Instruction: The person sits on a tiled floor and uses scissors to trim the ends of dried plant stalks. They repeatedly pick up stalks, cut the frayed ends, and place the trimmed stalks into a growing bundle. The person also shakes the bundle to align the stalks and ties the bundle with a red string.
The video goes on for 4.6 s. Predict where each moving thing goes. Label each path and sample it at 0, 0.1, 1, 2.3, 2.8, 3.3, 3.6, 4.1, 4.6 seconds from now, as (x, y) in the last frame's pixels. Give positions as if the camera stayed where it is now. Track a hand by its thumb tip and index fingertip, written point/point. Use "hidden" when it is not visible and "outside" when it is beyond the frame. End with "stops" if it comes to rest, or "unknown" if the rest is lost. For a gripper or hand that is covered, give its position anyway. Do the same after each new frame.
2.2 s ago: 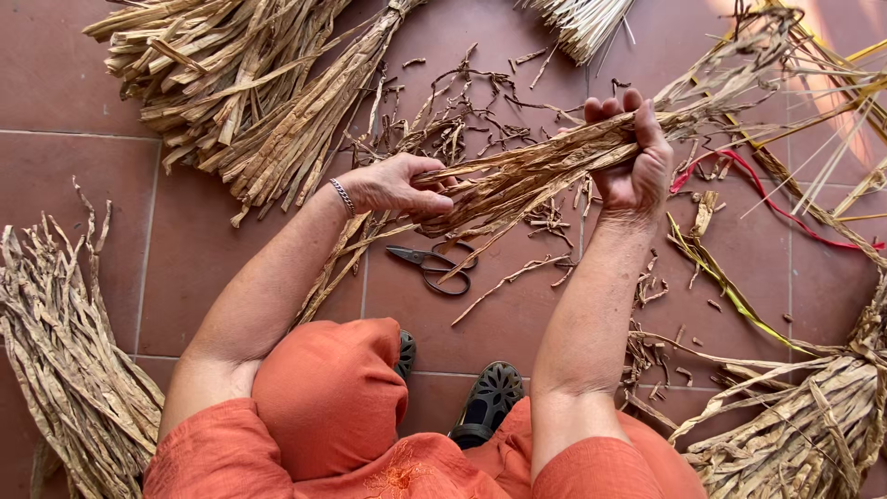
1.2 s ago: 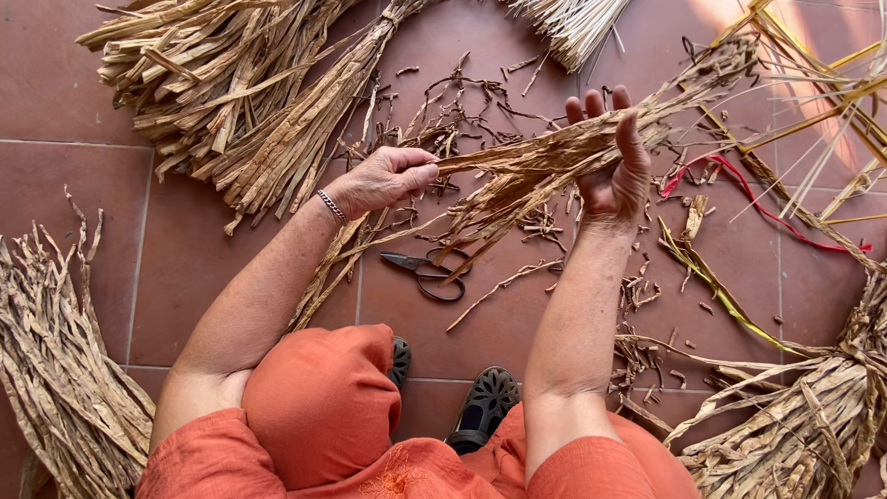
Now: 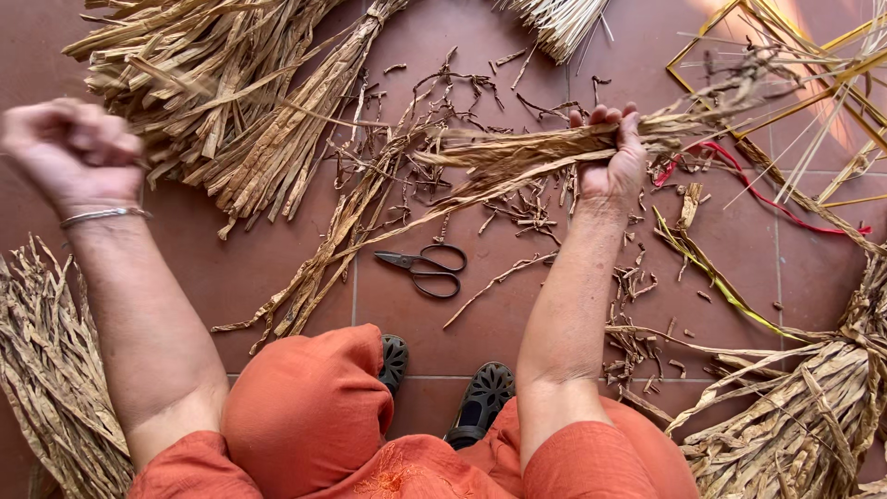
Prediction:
bundle of dried stalks: (582, 144) (598, 149) (509, 145) (314, 68) (329, 67) (367, 82) (331, 70) (276, 70) (368, 88)
single dried stalk: hidden hidden hidden hidden hidden hidden hidden (449, 131) (506, 89)
left hand: (55, 102)/(72, 117) (8, 97)/(23, 88) (474, 223)/(459, 188) (365, 76)/(337, 48) (398, 119)/(387, 99) (441, 144)/(429, 114) (392, 122)/(385, 103) (330, 112)/(328, 113) (395, 140)/(404, 139)
right hand: (640, 114)/(632, 107) (647, 117)/(639, 111) (542, 95)/(531, 87) (412, 162)/(415, 150) (413, 160)/(424, 160) (479, 147)/(433, 129) (420, 154)/(409, 156) (528, 168)/(525, 166) (492, 131)/(492, 125)

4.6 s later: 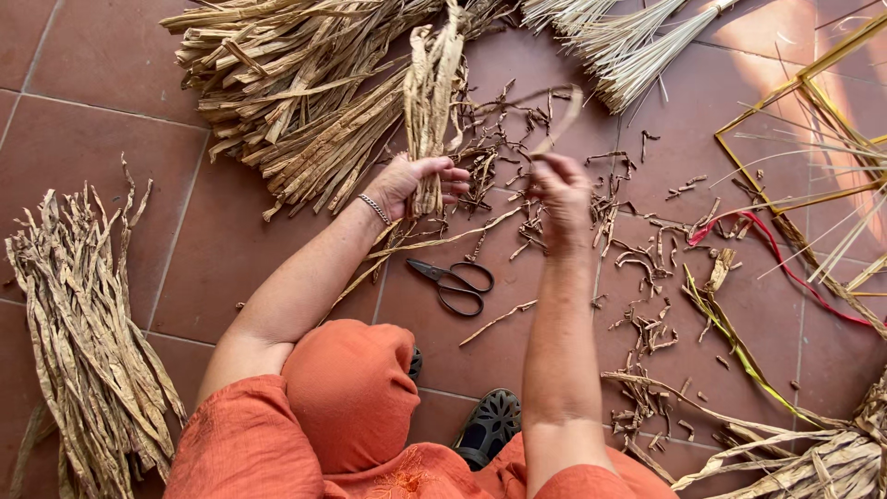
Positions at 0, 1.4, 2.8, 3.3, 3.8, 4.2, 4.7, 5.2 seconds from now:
bundle of dried stalks: (430, 104) (368, 80) (360, 72) (336, 73) (345, 76) (371, 70) (445, 96) (544, 182)
black scissors: (449, 281) (449, 281) (445, 200) (446, 215) (425, 213) (440, 236) (444, 285) (444, 285)
left hand: (445, 156)/(452, 157) (419, 118)/(418, 130) (420, 102)/(427, 117) (376, 76)/(398, 84) (388, 85)/(419, 96) (420, 108)/(423, 123) (442, 182)/(435, 180) (404, 251)/(413, 224)
right hand: (538, 165)/(539, 159) (446, 234)/(449, 229) (450, 189)/(429, 197) (448, 207)/(429, 211) (438, 197)/(404, 205) (424, 221)/(440, 231) (439, 207)/(433, 212) (582, 145)/(564, 141)

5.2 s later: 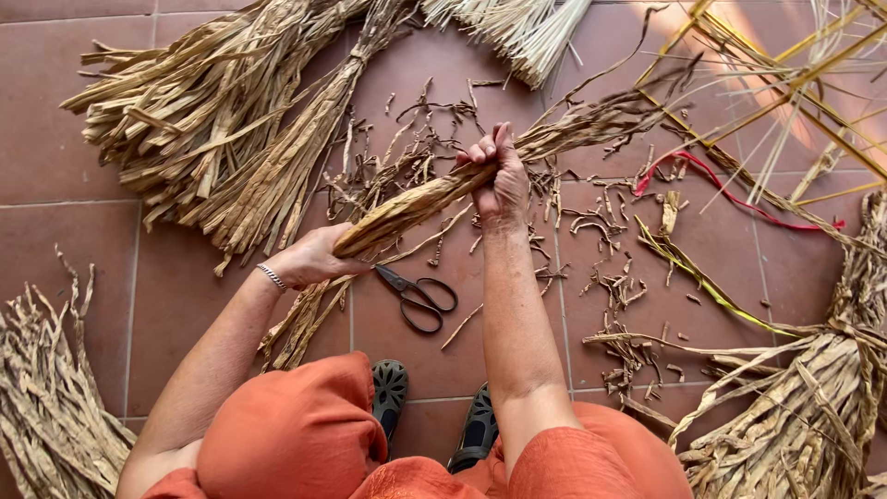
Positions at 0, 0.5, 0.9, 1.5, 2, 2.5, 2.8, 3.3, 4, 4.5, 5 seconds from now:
bundle of dried stalks: (485, 169) (440, 190) (412, 218) (369, 188) (306, 189) (291, 186) (281, 180) (279, 182) (289, 182) (306, 191) (304, 187)
black scissors: (414, 294) (414, 294) (414, 294) (414, 294) (414, 294) (411, 289) (409, 286) (415, 204) (423, 188) (402, 204) (407, 197)
left hand: (369, 270)/(373, 241) (326, 237)/(294, 231) (322, 295)/(309, 211) (355, 220)/(356, 227) (329, 196)/(325, 188) (318, 187)/(310, 186) (309, 181)/(301, 182) (305, 188)/(297, 184) (319, 185)/(311, 175) (342, 201)/(335, 198) (338, 200)/(332, 195)
right hand: (510, 126)/(493, 126) (560, 125)/(532, 137) (489, 149)/(466, 179) (505, 154)/(480, 153) (413, 272)/(425, 267) (425, 281)/(427, 275) (413, 291)/(421, 268) (433, 193)/(405, 191) (432, 183)/(418, 170) (393, 213)/(402, 174) (406, 194)/(401, 182)

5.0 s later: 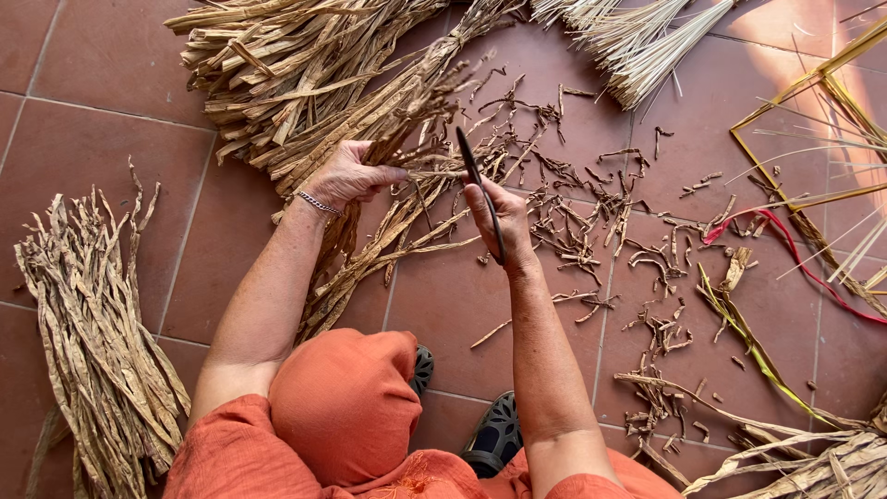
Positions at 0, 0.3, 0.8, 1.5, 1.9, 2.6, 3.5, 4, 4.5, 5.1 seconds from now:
bundle of dried stalks: (371, 155) (358, 143) (377, 156) (385, 157) (391, 150) (370, 147) (364, 146) (370, 147) (401, 158) (303, 162)
black scissors: (480, 191) (509, 197) (498, 193) (486, 186) (497, 176) (543, 177) (451, 224) (496, 207) (478, 159) (554, 146)
left hand: (401, 175)/(396, 170) (384, 164)/(380, 153) (398, 181)/(393, 174) (408, 165)/(410, 160) (403, 158)/(399, 174) (384, 176)/(388, 170) (386, 162)/(385, 153) (391, 156)/(388, 145) (418, 165)/(420, 154) (331, 99)/(336, 112)
right hand: (471, 186)/(466, 173) (520, 184)/(492, 182) (499, 182)/(486, 194) (486, 180)/(472, 163) (502, 178)/(487, 150) (566, 173)/(530, 149) (467, 212)/(432, 221) (490, 195)/(471, 193) (443, 154)/(464, 136) (515, 136)/(541, 121)

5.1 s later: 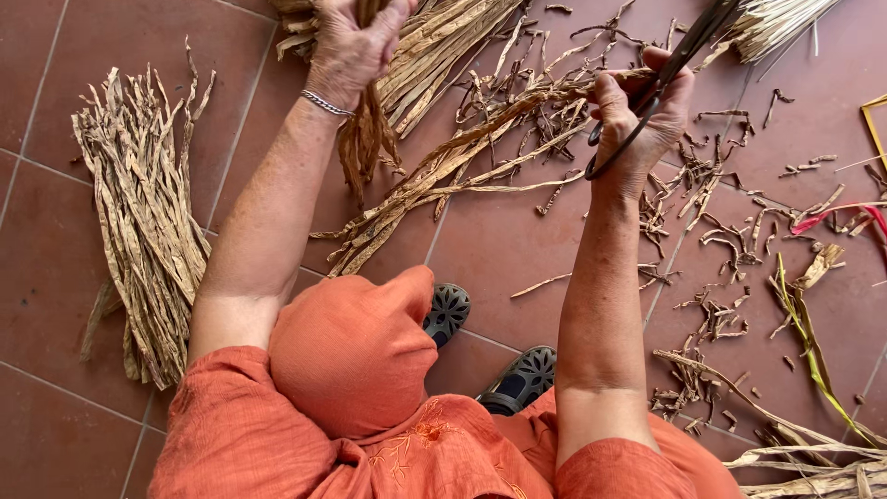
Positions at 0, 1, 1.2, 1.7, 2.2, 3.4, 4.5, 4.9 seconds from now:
bundle of dried stalks: (366, 69) (448, 68) (430, 51) (455, 65) (480, 64) (483, 86) (473, 87) (471, 90)
black scissors: (654, 90) (563, 103) (569, 124) (554, 129) (567, 126) (574, 135) (584, 136) (581, 133)
left hand: outside/(410, 16) (477, 89)/(474, 90) (466, 64)/(465, 62) (484, 94)/(482, 92) (498, 71)/(503, 71) (509, 100)/(516, 89) (491, 110)/(500, 96) (488, 111)/(499, 100)
right hand: (606, 74)/(642, 60) (536, 91)/(558, 71) (566, 107)/(544, 103) (564, 108)/(531, 121) (554, 108)/(555, 97) (556, 111)/(567, 96) (578, 107)/(559, 118) (588, 110)/(555, 133)

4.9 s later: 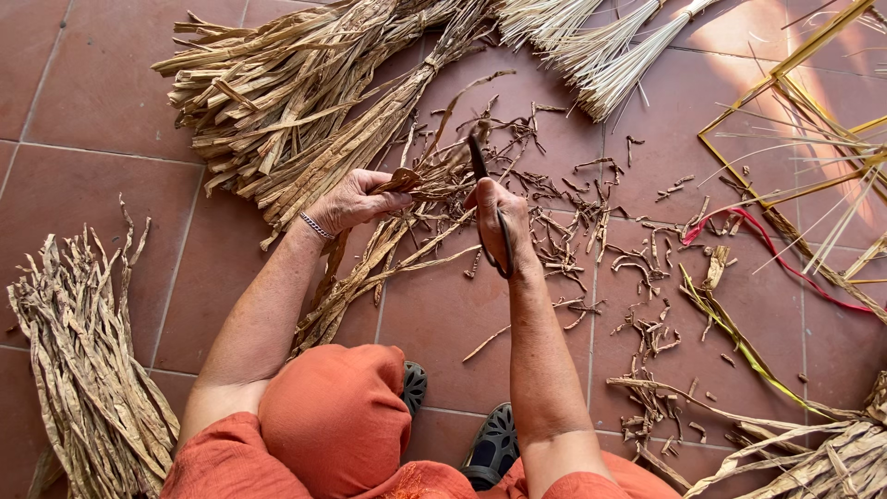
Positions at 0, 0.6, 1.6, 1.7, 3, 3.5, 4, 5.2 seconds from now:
bundle of dried stalks: (388, 186) (375, 177) (390, 189) (393, 192) (72, 352) (93, 378) hidden hidden
black scissors: (488, 201) (492, 208) (498, 200) (495, 205) (537, 239) (542, 243) (566, 281) (518, 339)
small bunch of loose dried stalks: (376, 252) (376, 252) (376, 252) (376, 252) (376, 252) (376, 252) (376, 252) (399, 200)
left hand: (406, 200)/(415, 188) (395, 190)/(399, 192) (404, 207)/(411, 202) (406, 213)/(412, 207) (13, 273)/(43, 292) (89, 332)/(73, 350) unknown
right hand: (485, 183)/(469, 205) (482, 191)/(464, 205) (476, 189)/(477, 183) (466, 197)/(481, 175) (521, 245)/(536, 224) (540, 257)/(547, 231) (562, 293)/(575, 274) (478, 290)/(495, 287)

